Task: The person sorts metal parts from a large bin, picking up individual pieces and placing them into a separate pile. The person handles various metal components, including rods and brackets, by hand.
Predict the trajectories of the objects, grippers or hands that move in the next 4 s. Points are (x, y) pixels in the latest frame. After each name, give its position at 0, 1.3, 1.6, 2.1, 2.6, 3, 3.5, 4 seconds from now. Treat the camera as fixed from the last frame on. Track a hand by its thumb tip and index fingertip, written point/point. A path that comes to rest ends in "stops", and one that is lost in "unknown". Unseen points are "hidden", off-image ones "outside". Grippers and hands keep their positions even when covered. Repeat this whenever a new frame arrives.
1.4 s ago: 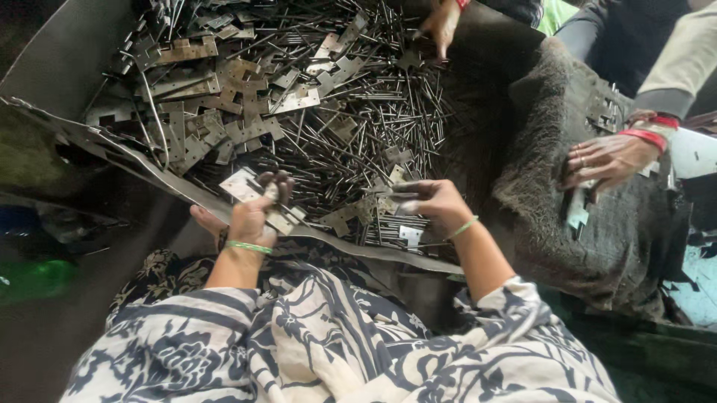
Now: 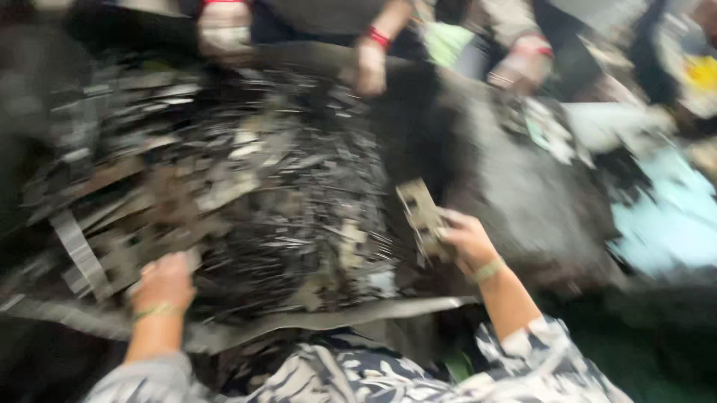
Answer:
notched metal hinge plate: (420, 216) (503, 202) (503, 202) hidden hidden hidden hidden hidden
notched metal hinge plate: (426, 222) (508, 204) (508, 204) hidden hidden hidden hidden hidden
notched metal hinge plate: hidden (280, 273) (210, 277) (291, 294) (514, 170) (508, 191) stops
notched metal hinge plate: hidden (337, 263) (363, 237) (303, 298) (516, 172) (512, 194) stops
notched metal hinge plate: hidden hidden hidden hidden (186, 264) (176, 261) (209, 253) (194, 268)
notched metal hinge plate: hidden hidden hidden hidden hidden (353, 243) (354, 246) (353, 261)
left hand: (184, 276)/(183, 257) (268, 279)/(272, 272) (233, 260)/(234, 253) (295, 268)/(308, 265) (202, 275)/(191, 260) (205, 272)/(202, 263) (179, 261)/(179, 258) (117, 259)/(174, 241)
right hand: (442, 233)/(434, 214) (340, 281)/(334, 272) (385, 227)/(383, 216) (319, 303)/(294, 269) (507, 191)/(515, 167) (404, 207)/(401, 187) (361, 221)/(357, 211) (380, 261)/(368, 238)

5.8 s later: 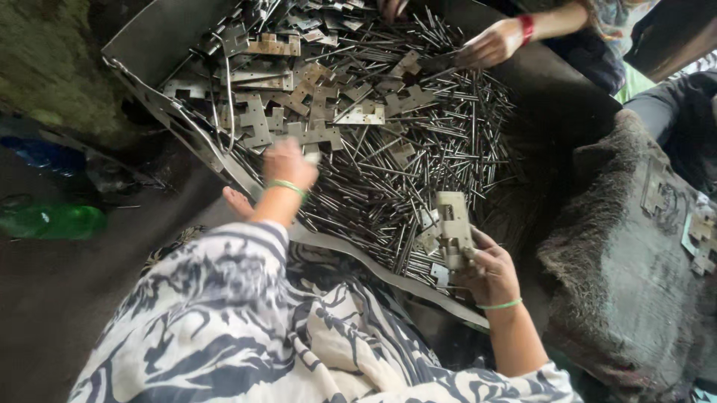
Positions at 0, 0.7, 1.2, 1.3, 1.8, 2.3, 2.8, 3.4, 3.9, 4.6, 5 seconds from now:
notched metal hinge plate: (451, 229) (665, 284) (633, 273) (633, 273) hidden hidden hidden hidden hidden hidden hidden
notched metal hinge plate: (457, 231) (668, 287) (638, 279) (638, 279) hidden hidden hidden hidden hidden hidden hidden
notched metal hinge plate: hidden (350, 203) (346, 165) (314, 154) (415, 245) (380, 225) (401, 246) (653, 267) (637, 288) stops
notched metal hinge plate: hidden hidden (432, 239) (432, 239) (471, 246) (485, 237) (406, 261) (656, 272) (641, 293) stops
notched metal hinge plate: hidden hidden (361, 203) (361, 203) (361, 203) (361, 203) (361, 203) (349, 203) (386, 219) (371, 230) (350, 211)
notched metal hinge plate: (440, 274) (440, 274) (440, 274) (440, 274) (440, 274) (440, 274) (440, 274) (440, 274) (440, 274) (447, 275) (461, 261)
left hand: (320, 165)/(303, 153) (340, 205)/(344, 196) (323, 163)/(320, 159) (282, 141)/(285, 144) (394, 249)/(400, 226) (362, 235)/(370, 227) (401, 222)/(414, 227) (346, 218)/(336, 168) (381, 217)/(385, 212) (358, 235)/(355, 229) (352, 237)/(353, 235)
right hand: (467, 249)/(458, 222) (641, 287)/(673, 272) (442, 239)/(458, 205) (440, 240)/(452, 209) (495, 249)/(497, 237) (487, 263)/(484, 241) (414, 276)/(420, 241) (647, 290)/(675, 269) (447, 285)/(443, 264) (455, 292)/(446, 257) (452, 271)/(454, 254)

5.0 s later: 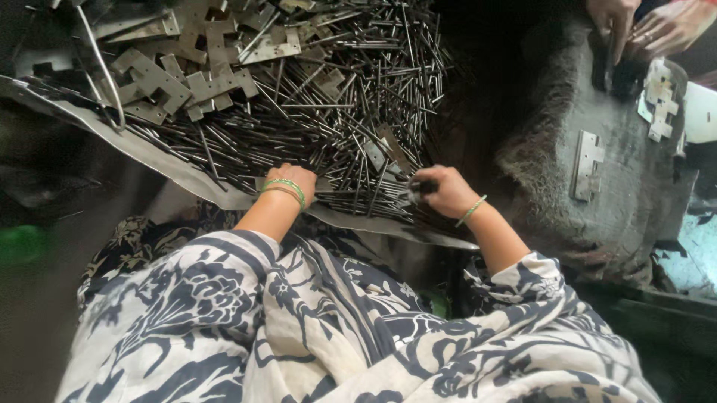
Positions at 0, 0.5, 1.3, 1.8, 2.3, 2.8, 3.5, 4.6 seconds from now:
notched metal hinge plate: (284, 165) (245, 146) (330, 201) (392, 165) (455, 165) (448, 170) (567, 122) (586, 144)
notched metal hinge plate: (417, 190) (444, 177) (336, 205) (398, 165) (462, 165) (455, 171) (573, 123) (590, 147)
notched metal hinge plate: hidden hidden hidden hidden (232, 100) (220, 112) (235, 119) (275, 142)
left hand: (303, 189)/(304, 187) (248, 128)/(258, 127) (318, 159)/(347, 163) (270, 110)/(240, 87) (227, 119)/(202, 89) (223, 141)/(197, 104) (255, 135)/(245, 123) (280, 152)/(283, 142)
right hand: (412, 200)/(412, 182) (466, 168)/(451, 173) (357, 210)/(327, 189) (418, 187)/(410, 157) (473, 189)/(465, 161) (468, 195)/(458, 169) (562, 153)/(566, 133) (377, 162)/(386, 129)

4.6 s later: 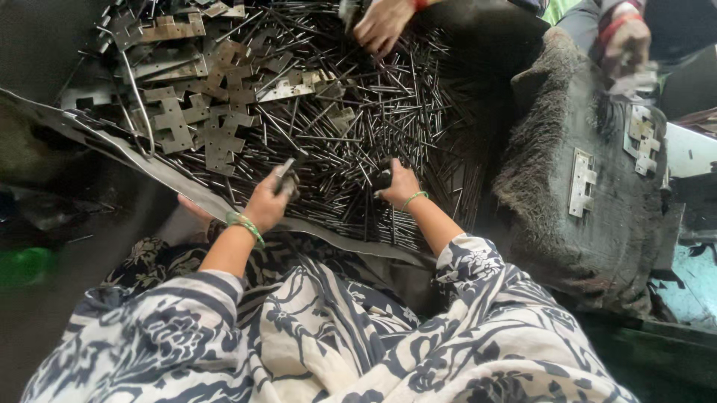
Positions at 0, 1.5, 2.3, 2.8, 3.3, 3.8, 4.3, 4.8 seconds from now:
notched metal hinge plate: (285, 176) (318, 209) (551, 184) (589, 213) stops
notched metal hinge plate: (383, 178) (329, 190) (559, 188) (594, 217) stops
notched metal hinge plate: (221, 146) (221, 146) (227, 129) (242, 153) (270, 151) (312, 187) (347, 214) (330, 213)
notched metal hinge plate: hidden (404, 183) (404, 183) (404, 183) (394, 182) (403, 178) (362, 209) (339, 218)
left hand: (289, 185)/(292, 176) (306, 186)/(329, 176) (232, 164)/(208, 136) (250, 171)/(241, 150) (282, 168)/(287, 157) (313, 202)/(319, 188) (336, 193)/(357, 198) (307, 184)/(339, 191)
right hand: (381, 195)/(390, 165) (341, 204)/(334, 181) (544, 203)/(558, 184) (501, 198)/(507, 184) (395, 202)/(401, 185) (406, 200)/(409, 182) (365, 230)/(367, 206) (359, 260)/(348, 222)

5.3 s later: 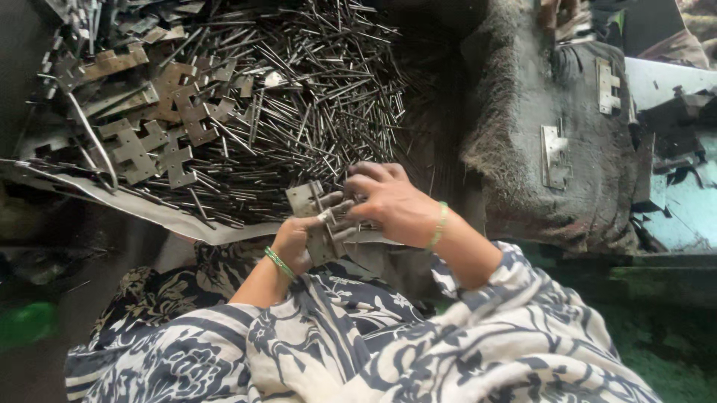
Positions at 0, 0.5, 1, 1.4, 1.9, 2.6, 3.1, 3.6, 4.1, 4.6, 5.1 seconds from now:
notched metal hinge plate: (313, 222) (317, 209) (387, 188) (349, 220) (402, 183) (552, 155) (552, 155) hidden hidden hidden hidden
notched metal hinge plate: (335, 218) (325, 217) (391, 191) (353, 224) (406, 185) (556, 157) (556, 157) hidden hidden hidden hidden
left hand: (320, 212)/(334, 198) (286, 191)/(325, 189) (323, 221)/(307, 182) (307, 223)/(302, 200) (306, 224)/(302, 202) (307, 236)/(304, 218) (288, 277)/(278, 261) (245, 294)/(228, 282) (210, 286)/(201, 276) (203, 288)/(206, 270) (191, 299)/(206, 279)
right hand: (369, 233)/(350, 221) (353, 248)/(326, 203) (407, 224)/(405, 195) (380, 259)/(368, 240) (426, 209)/(425, 190) (491, 177)/(499, 160) (418, 208)/(420, 201) (423, 210)/(429, 207) (422, 213)/(431, 213) (424, 216)/(430, 215) (428, 224)/(432, 221)

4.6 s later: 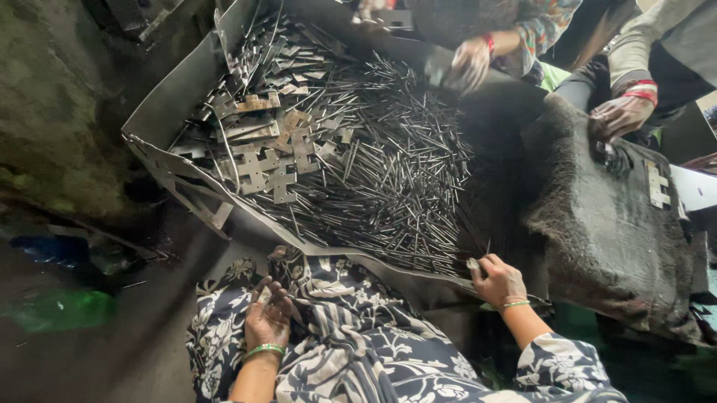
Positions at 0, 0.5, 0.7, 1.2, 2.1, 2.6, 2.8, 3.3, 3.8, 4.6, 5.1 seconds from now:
metal ring tool: hidden hidden hidden hidden (245, 162) (276, 152) (342, 179) (394, 198) (426, 177) (493, 196) (462, 155)
left hand: (261, 295)/(266, 280) (249, 303)/(264, 289) (250, 301)/(270, 288) (258, 276)/(275, 264) (254, 295)/(268, 281) (241, 292)/(259, 276) (244, 286)/(260, 269) (261, 270)/(269, 255) (299, 211)/(291, 198) (300, 206)/(299, 197) (308, 201)/(304, 198)
right hand: (473, 265)/(478, 266) (476, 274)/(480, 272) (474, 274)/(481, 274) (467, 255)/(474, 257) (259, 175)/(234, 171) (284, 166)/(266, 146) (335, 202)/(326, 162) (392, 197)/(380, 171) (414, 176)/(420, 152) (482, 195)/(488, 201) (453, 157)/(456, 163)

